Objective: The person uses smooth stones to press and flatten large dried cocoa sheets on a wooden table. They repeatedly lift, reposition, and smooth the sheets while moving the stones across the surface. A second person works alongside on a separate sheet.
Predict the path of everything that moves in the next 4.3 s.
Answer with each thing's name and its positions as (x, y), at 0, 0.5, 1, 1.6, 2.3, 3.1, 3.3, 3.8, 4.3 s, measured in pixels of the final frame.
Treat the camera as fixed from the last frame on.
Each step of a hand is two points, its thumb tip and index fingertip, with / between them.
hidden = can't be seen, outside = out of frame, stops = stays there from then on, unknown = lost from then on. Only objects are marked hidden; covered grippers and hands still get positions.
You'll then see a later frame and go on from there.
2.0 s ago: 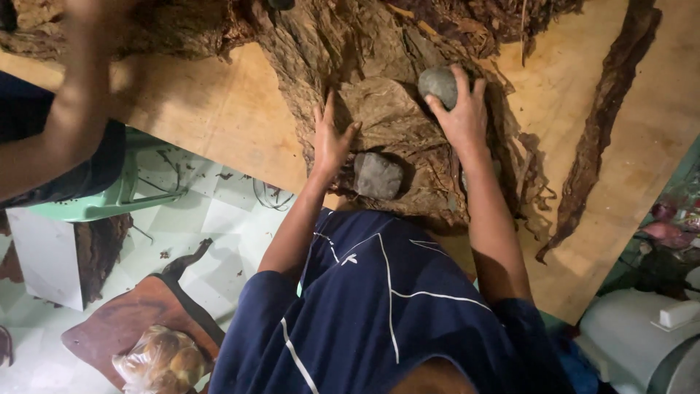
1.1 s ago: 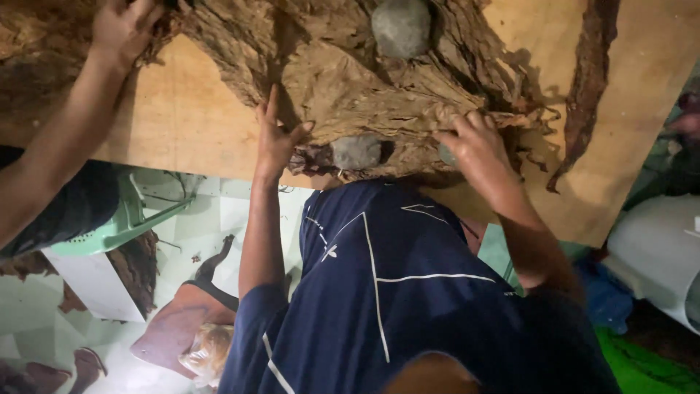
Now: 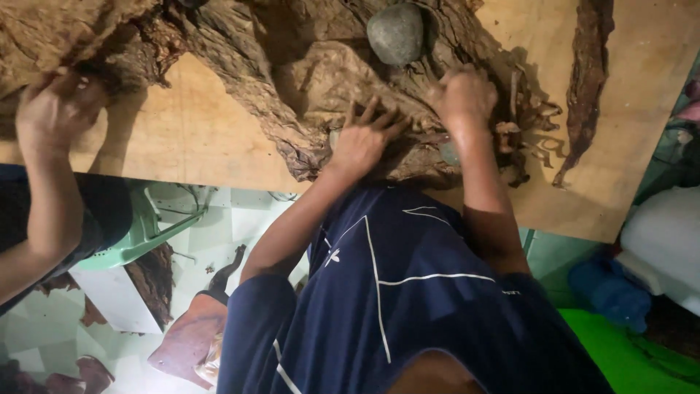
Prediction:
elongated greenish stone: (450, 153) (450, 153) (450, 153) (491, 120) (443, 135) (467, 120) (478, 113) (446, 110) (477, 105)
large dried brown leaf sheet: (334, 82) (340, 83) (346, 80) (350, 84) (340, 84) stops
left hand: (390, 142)/(410, 121) (389, 161)/(397, 154) (438, 132)/(433, 131) (445, 155)/(450, 146) (452, 184)/(448, 152) (433, 193)/(435, 170) (440, 196)/(440, 182) (422, 167)/(432, 161) (406, 149)/(426, 115)
right hand: (426, 96)/(444, 91) (484, 96)/(461, 78) (502, 133)/(506, 113) (473, 136)/(510, 100) (453, 136)/(450, 111) (471, 118)/(493, 99) (498, 114)/(495, 89) (446, 117)/(464, 85) (477, 109)/(500, 86)

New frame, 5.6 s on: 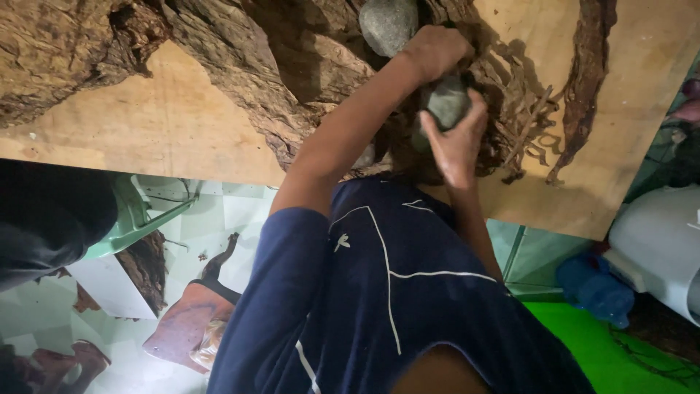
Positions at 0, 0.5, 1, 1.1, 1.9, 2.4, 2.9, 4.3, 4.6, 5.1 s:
angular gray stone: (363, 156) (363, 156) (331, 147) (337, 152) (367, 100) (337, 111) stops
elongated greenish stone: (442, 112) (413, 114) (371, 140) stops
large dried brown leaf sheet: (328, 68) (333, 82) (319, 80) (321, 81) (320, 81) (317, 73) (314, 75) (269, 54) (281, 55) (270, 47)
left hand: (448, 60)/(465, 62) (348, 36)/(352, 31) (281, 118)/(274, 107) (289, 114)/(276, 100) (324, 139)/(319, 143) (326, 145)/(320, 138) (322, 151)/(314, 146) (265, 68)/(239, 64) outside outside
right hand: (423, 116)/(469, 95) (415, 127)/(450, 91) (343, 175)/(323, 142) (343, 176)/(328, 142) (352, 132)/(365, 83) (338, 148)/(340, 125) (370, 164)/(366, 164) (327, 95)/(324, 92) (279, 85)/(251, 28) outside

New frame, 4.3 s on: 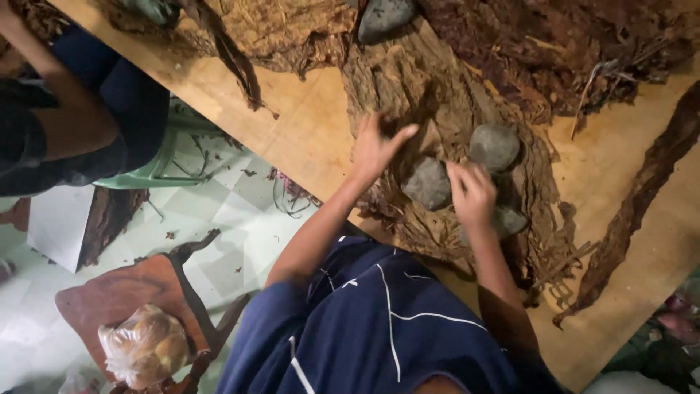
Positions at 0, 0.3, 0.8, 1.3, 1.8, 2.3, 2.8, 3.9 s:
large dried brown leaf sheet: (421, 120) (414, 123) (416, 115) (415, 104) (411, 96) (405, 98) (408, 110) (426, 109)
left hand: (419, 128)/(388, 113) (402, 69)/(398, 51) (388, 45)/(384, 28) (375, 17)/(378, 7) outside outside/(347, 2) (367, 46)/(345, 44) (438, 100)/(422, 57)
right hand: (447, 168)/(446, 166) (398, 140)/(406, 95) (422, 56)/(426, 77) (408, 7)/(411, 5) outside (427, 42)/(435, 37) (437, 32)/(451, 53) (461, 81)/(467, 79)

